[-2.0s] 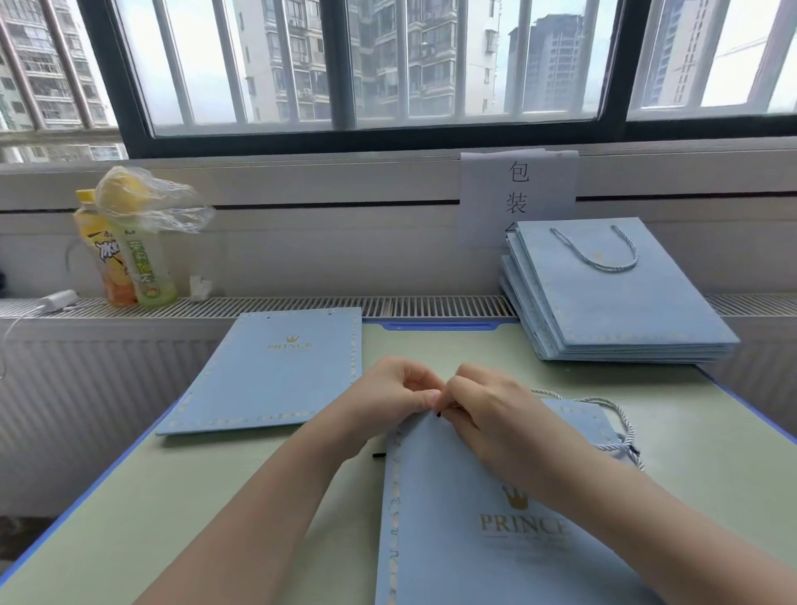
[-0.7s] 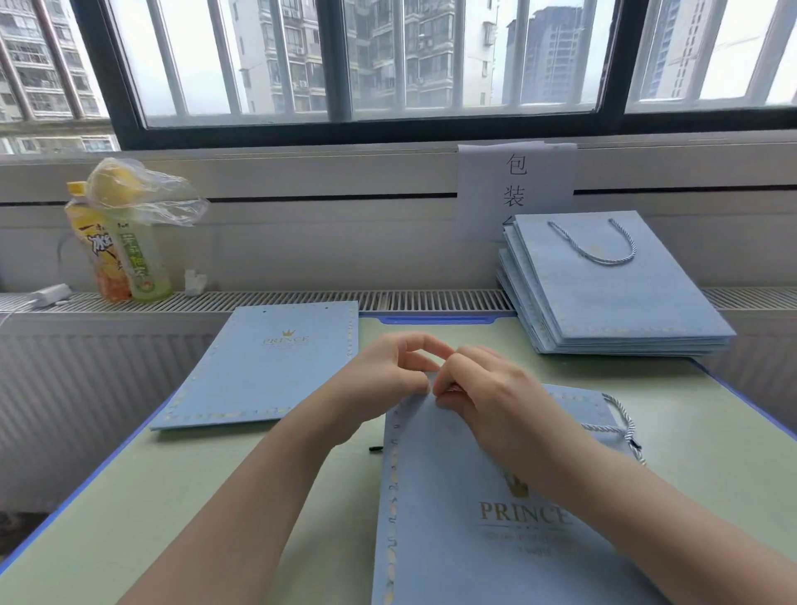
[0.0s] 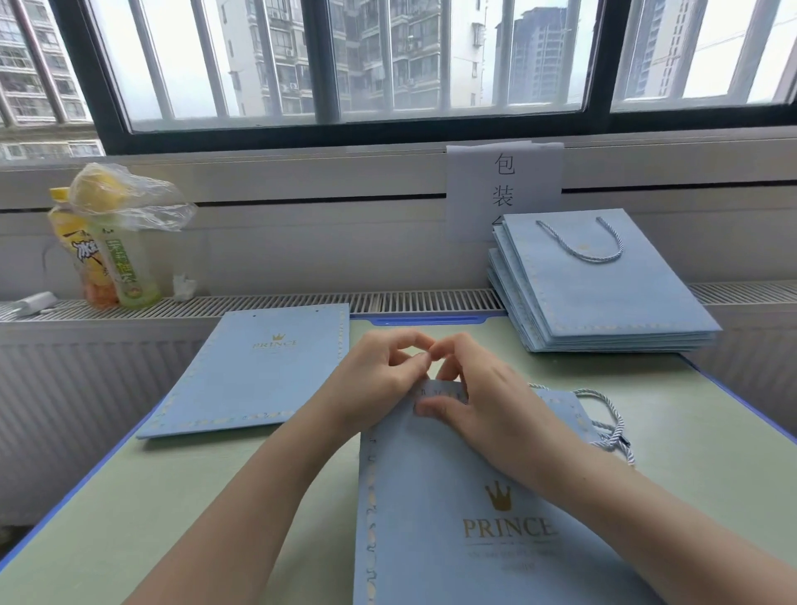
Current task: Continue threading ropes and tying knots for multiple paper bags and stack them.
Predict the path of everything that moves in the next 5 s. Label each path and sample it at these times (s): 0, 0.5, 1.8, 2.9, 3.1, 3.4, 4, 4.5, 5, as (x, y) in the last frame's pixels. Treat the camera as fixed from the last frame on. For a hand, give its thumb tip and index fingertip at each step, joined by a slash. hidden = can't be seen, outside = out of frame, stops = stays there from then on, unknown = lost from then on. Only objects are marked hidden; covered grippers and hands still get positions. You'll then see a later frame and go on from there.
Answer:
light blue PRINCE paper bag: (496, 526) (494, 528) (471, 526) (463, 521) (463, 520) (463, 528) (448, 529) stops
twisted silver-blue rope: (604, 430) (597, 426) (425, 398) (421, 329) (489, 453) (489, 489) (452, 478) (446, 488) (444, 486)
left hand: (427, 352)/(448, 360) (422, 360)/(445, 371) (423, 382)/(404, 375) (408, 300)/(415, 362) (446, 390)/(447, 390) (444, 398)/(441, 382) (431, 374)/(406, 385) (425, 379)/(421, 384) (415, 379)/(426, 383)
right hand: (410, 396)/(423, 356) (416, 392)/(415, 361) (431, 370)/(437, 376) (484, 333)/(483, 358) (500, 350)/(463, 335) (453, 353)/(443, 375) (437, 385)/(434, 389) (443, 402)/(443, 401) (431, 387)/(434, 394)

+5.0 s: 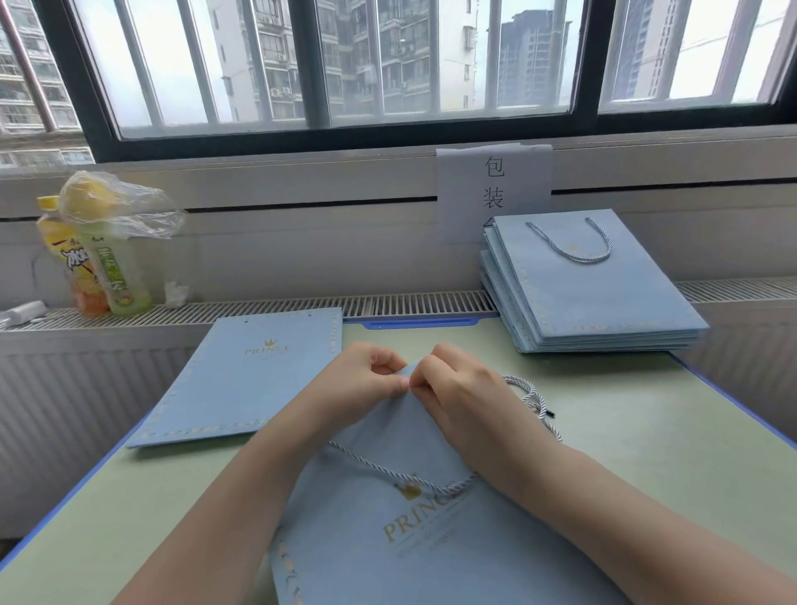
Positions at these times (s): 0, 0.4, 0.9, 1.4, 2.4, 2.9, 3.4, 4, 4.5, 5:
light blue PRINCE paper bag: (442, 530) (441, 530) (435, 538) (452, 517) (434, 378) (433, 274) (372, 354) (335, 341) (343, 344) (353, 346)
twisted silver-blue rope: (436, 489) (431, 495) (428, 518) (446, 450) (416, 310) (304, 321) hidden hidden hidden hidden
twisted silver-blue rope: hidden hidden hidden hidden hidden hidden hidden (486, 390) (506, 389) (517, 330)
left hand: (406, 383)/(417, 387) (409, 381)/(417, 376) (412, 387)/(412, 398) (415, 363)/(405, 370) (283, 282)/(290, 320) (284, 267)/(320, 266) (307, 296)/(347, 297) (257, 306)/(271, 307) (265, 314)/(273, 316) (280, 325)/(290, 316)
right hand: (422, 391)/(425, 398) (410, 381)/(417, 381) (401, 389)/(404, 392) (458, 330)/(452, 335) (576, 277)/(600, 252) (524, 295)/(531, 338) (435, 394)/(402, 359) (477, 391)/(487, 382) (495, 375)/(498, 372) (522, 299)/(522, 312)

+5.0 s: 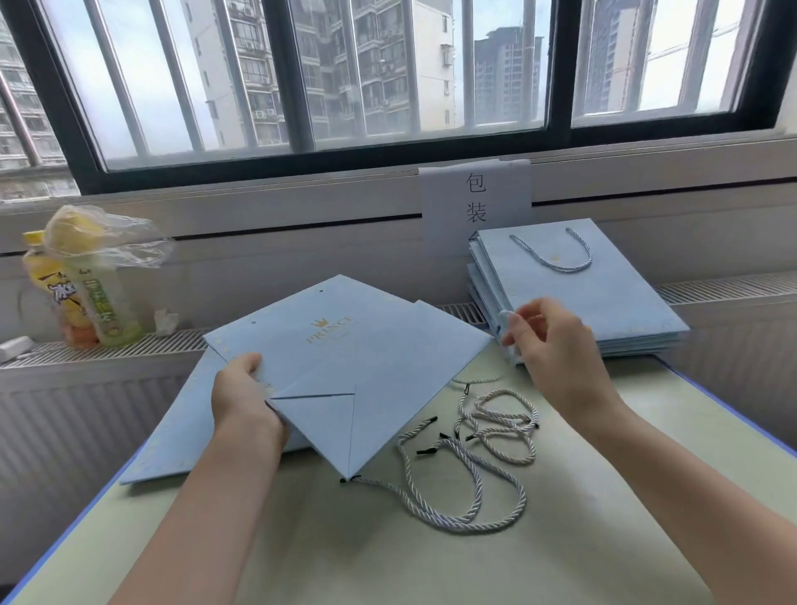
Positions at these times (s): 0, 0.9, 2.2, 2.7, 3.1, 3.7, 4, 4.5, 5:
light blue PRINCE paper bag: (345, 368) (453, 511) (468, 537) (458, 538) (465, 551) (465, 556) (466, 562) (476, 558) (470, 555)
twisted silver-blue rope: (504, 343) (474, 356) (569, 418) (574, 413) (533, 420) (517, 404) (518, 405) (523, 408) (579, 417)
left hand: (272, 350)/(281, 341) (409, 390)/(422, 380) (430, 383)/(426, 403) (401, 384)/(413, 390) (398, 398)/(415, 407) (393, 400)/(411, 416) (402, 407)/(407, 428) (416, 394)/(423, 410) (417, 388)/(405, 402)
right hand: (507, 312)/(508, 326) (483, 351)/(489, 365) (429, 384)/(421, 380) (433, 394)/(427, 399) (421, 403)/(419, 404) (418, 423)/(414, 428) (401, 436)/(403, 429) (411, 401)/(425, 389) (411, 396)/(411, 399)

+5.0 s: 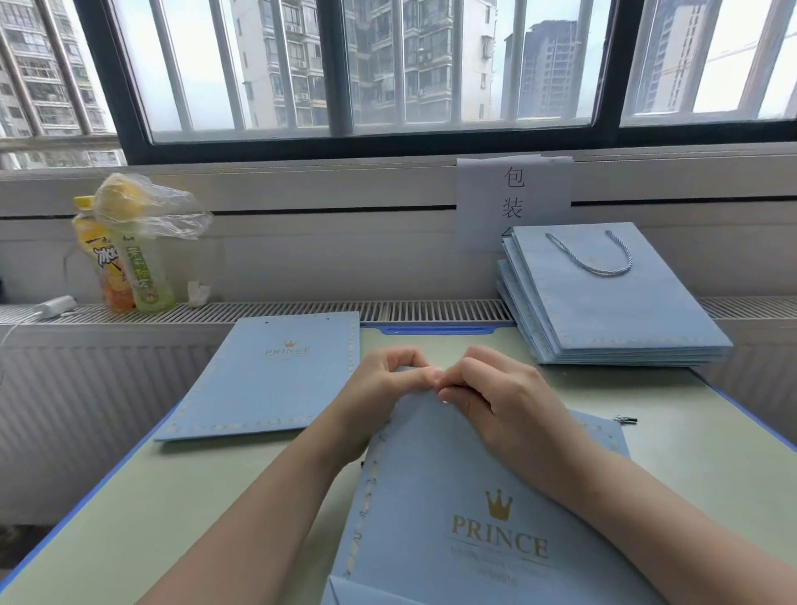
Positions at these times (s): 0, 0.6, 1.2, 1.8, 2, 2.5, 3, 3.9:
light blue PRINCE paper bag: (488, 546) (494, 538) (495, 546) (496, 539) (484, 531) (473, 524) (473, 525) (450, 514)
twisted silver-blue rope: (616, 420) (597, 417) (530, 391) (532, 391) (444, 403) (446, 400) (444, 386) (418, 319)
left hand: (448, 377)/(434, 389) (435, 369)/(421, 383) (431, 377)/(401, 387) (430, 358)/(402, 403) (425, 356)/(388, 386) (419, 360)/(384, 386) (405, 354)/(375, 383) (369, 295)/(392, 314)
right hand: (442, 383)/(440, 387) (445, 384)/(445, 387) (427, 407)/(437, 388) (432, 406)/(437, 400) (445, 397)/(453, 398) (453, 385)/(455, 370) (459, 377)/(477, 382) (486, 366)/(479, 377)

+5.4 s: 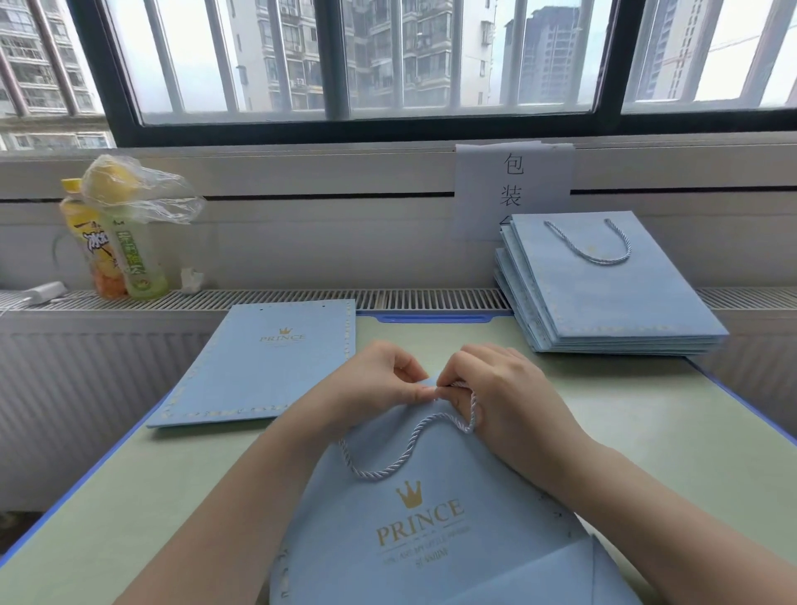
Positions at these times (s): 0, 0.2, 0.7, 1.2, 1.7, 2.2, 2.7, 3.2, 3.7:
light blue PRINCE paper bag: (436, 536) (435, 538) (441, 539) (429, 555) (433, 553) (444, 547) (446, 553) (451, 548) (464, 534)
twisted silver-blue rope: (408, 449) (408, 451) (410, 452) (396, 495) (400, 501) (403, 491) (407, 495) (412, 491) (429, 465)
left hand: (442, 392)/(433, 393) (445, 397)/(438, 391) (431, 385)/(438, 384) (443, 390)/(432, 420) (440, 414)/(417, 425) (451, 391)/(426, 405) (444, 403)/(434, 417) (435, 386)/(415, 410) (443, 379)/(425, 390)
right hand: (437, 387)/(449, 392) (430, 391)/(444, 395) (426, 387)/(439, 377) (416, 412)/(425, 402) (421, 408)/(425, 409) (432, 406)/(426, 403) (428, 406)/(429, 399) (430, 407)/(437, 403) (456, 361)/(460, 362)

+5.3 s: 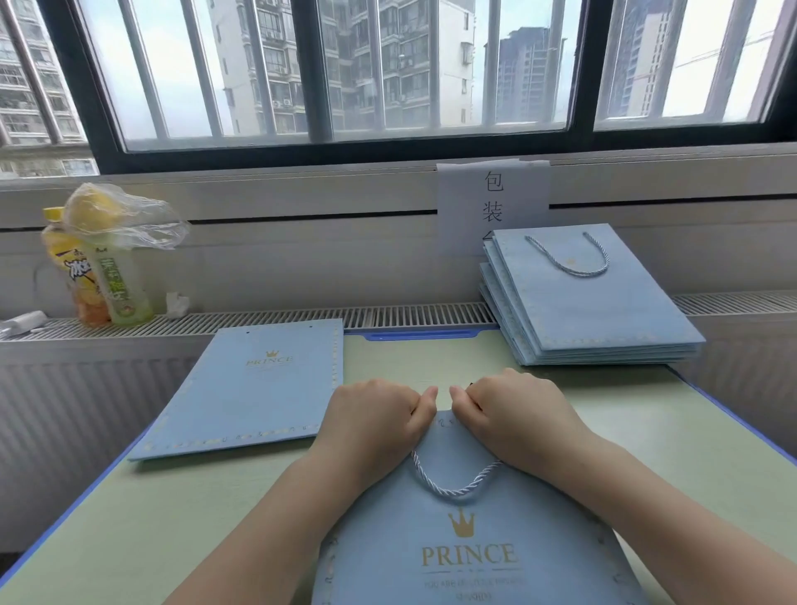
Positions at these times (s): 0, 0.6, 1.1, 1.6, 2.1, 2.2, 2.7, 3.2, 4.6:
light blue PRINCE paper bag: (471, 555) (452, 471) (443, 383) (435, 300) (439, 286) (441, 265) (589, 283) (584, 287) (575, 300)
twisted silver-blue rope: hidden hidden hidden (469, 263) (436, 246) (439, 225) (573, 267) (571, 273) (564, 286)
twisted silver-blue rope: (455, 494) (477, 380) hidden hidden hidden hidden hidden hidden hidden
twisted silver-blue rope: hidden hidden hidden (441, 560) (441, 560) (441, 560) (443, 518) (425, 467) (480, 419)
twisted silver-blue rope: hidden hidden hidden (455, 566) (455, 566) (455, 566) (455, 566) (455, 566) (493, 452)
left hand: (434, 378)/(391, 418) (370, 339)/(392, 361) unknown
right hand: (447, 376)/(489, 415) (596, 285)/(564, 295) unknown

